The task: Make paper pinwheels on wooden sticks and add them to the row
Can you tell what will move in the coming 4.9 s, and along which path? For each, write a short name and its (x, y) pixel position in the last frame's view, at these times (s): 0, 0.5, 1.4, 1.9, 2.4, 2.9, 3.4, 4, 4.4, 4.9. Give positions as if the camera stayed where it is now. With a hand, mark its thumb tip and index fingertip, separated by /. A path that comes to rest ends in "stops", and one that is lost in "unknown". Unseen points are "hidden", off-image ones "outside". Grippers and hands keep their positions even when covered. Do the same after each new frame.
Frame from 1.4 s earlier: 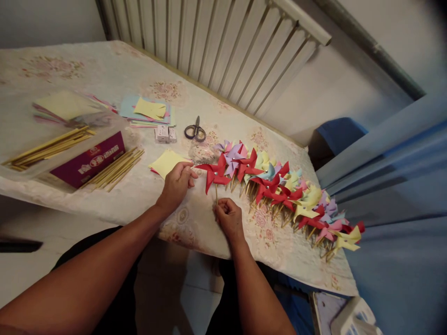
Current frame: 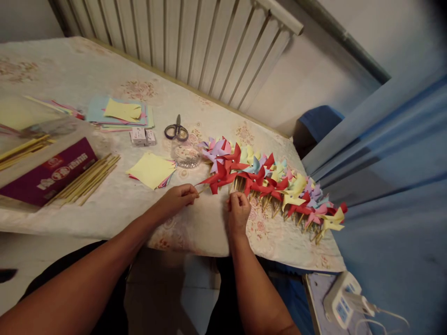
red paper pinwheel on a wooden stick: (217, 180) (219, 189) (220, 194) (219, 193) (214, 180) (201, 164) (211, 169) (216, 177) (222, 189) (239, 201)
left hand: (199, 196)/(195, 200) (194, 196)/(192, 201) (194, 198)/(191, 203) (192, 197)/(190, 202) (193, 192)/(190, 197) (199, 190)/(197, 194) (210, 196)/(206, 200) (190, 205)/(190, 208) (171, 205)/(169, 203) (175, 201)/(168, 200)
right hand: (233, 194)/(230, 200) (243, 191)/(235, 194) (235, 193)/(233, 194) (236, 194)/(232, 193) (241, 194)/(237, 189) (207, 203)/(206, 201) (202, 206)/(201, 206) (208, 210)/(207, 209) (219, 224)/(218, 223) (241, 233)/(239, 234)

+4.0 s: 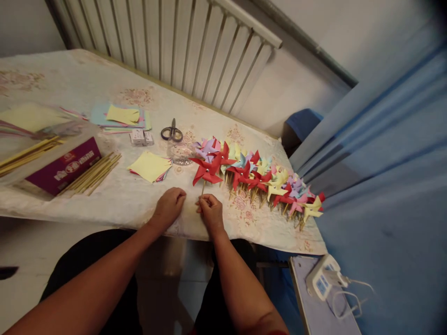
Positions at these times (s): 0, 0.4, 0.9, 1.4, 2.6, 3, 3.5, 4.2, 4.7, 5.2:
red paper pinwheel on a wooden stick: (207, 171) (213, 181) (228, 192) (227, 189) stops
left hand: (184, 196)/(185, 199) (168, 196)/(166, 196) (171, 193)/(165, 193) stops
right hand: (200, 200)/(199, 199) (211, 212)/(209, 211) (230, 220)/(229, 221) (228, 217)/(226, 218) stops

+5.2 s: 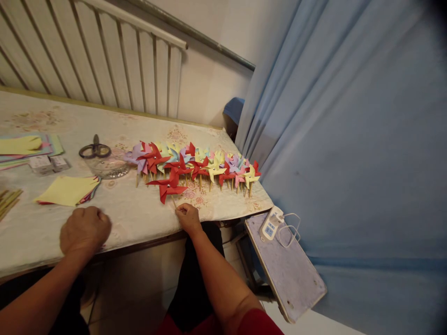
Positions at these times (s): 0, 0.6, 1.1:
red paper pinwheel on a wooden stick: (168, 187) (169, 186) (193, 178)
right hand: (178, 212)/(175, 213) (178, 212)/(176, 213) (198, 203)/(196, 204)

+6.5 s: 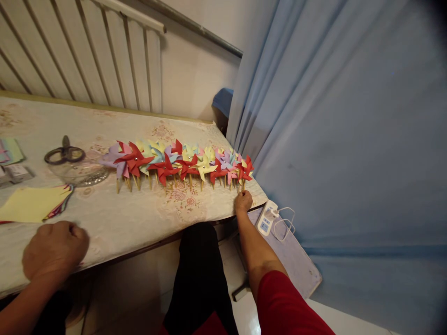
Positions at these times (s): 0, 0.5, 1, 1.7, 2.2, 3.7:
right hand: (242, 193)/(240, 192) (242, 193)/(241, 192) (245, 196)/(244, 193) (160, 215)/(156, 218) (154, 218)/(152, 221) (153, 219)/(153, 219)

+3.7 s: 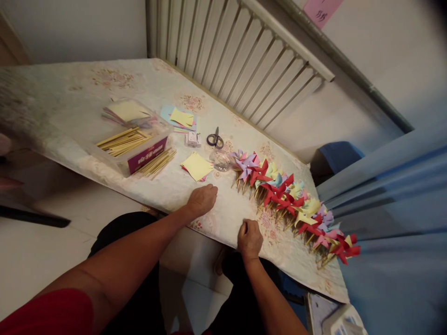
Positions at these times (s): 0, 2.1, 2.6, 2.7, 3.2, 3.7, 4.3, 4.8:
left hand: (215, 194)/(214, 196) (216, 196)/(219, 191) stops
right hand: (246, 223)/(243, 221) (192, 176)/(194, 173) (197, 174)/(195, 174) (199, 172)/(196, 174) (200, 171)/(198, 173) (193, 175)/(195, 173) stops

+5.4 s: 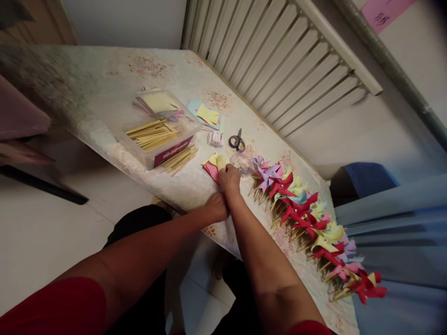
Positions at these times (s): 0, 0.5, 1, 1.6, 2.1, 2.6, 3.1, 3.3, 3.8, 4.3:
yellow paper square: (219, 163) (224, 162) (237, 164) (265, 196) (245, 215) stops
left hand: (235, 203)/(237, 200) (223, 186)/(224, 186) (216, 184)/(219, 182) (221, 185)/(226, 183) (229, 189)/(232, 189) (235, 206)/(237, 202) (237, 209)/(239, 202) (237, 210)/(240, 202) stops
right hand: (224, 169)/(220, 171) (229, 170)/(226, 173) (243, 171)/(241, 175) (273, 207)/(268, 211) (242, 229)/(240, 228) (262, 227)/(259, 225) (261, 219)/(259, 216) (258, 215)/(258, 214) stops

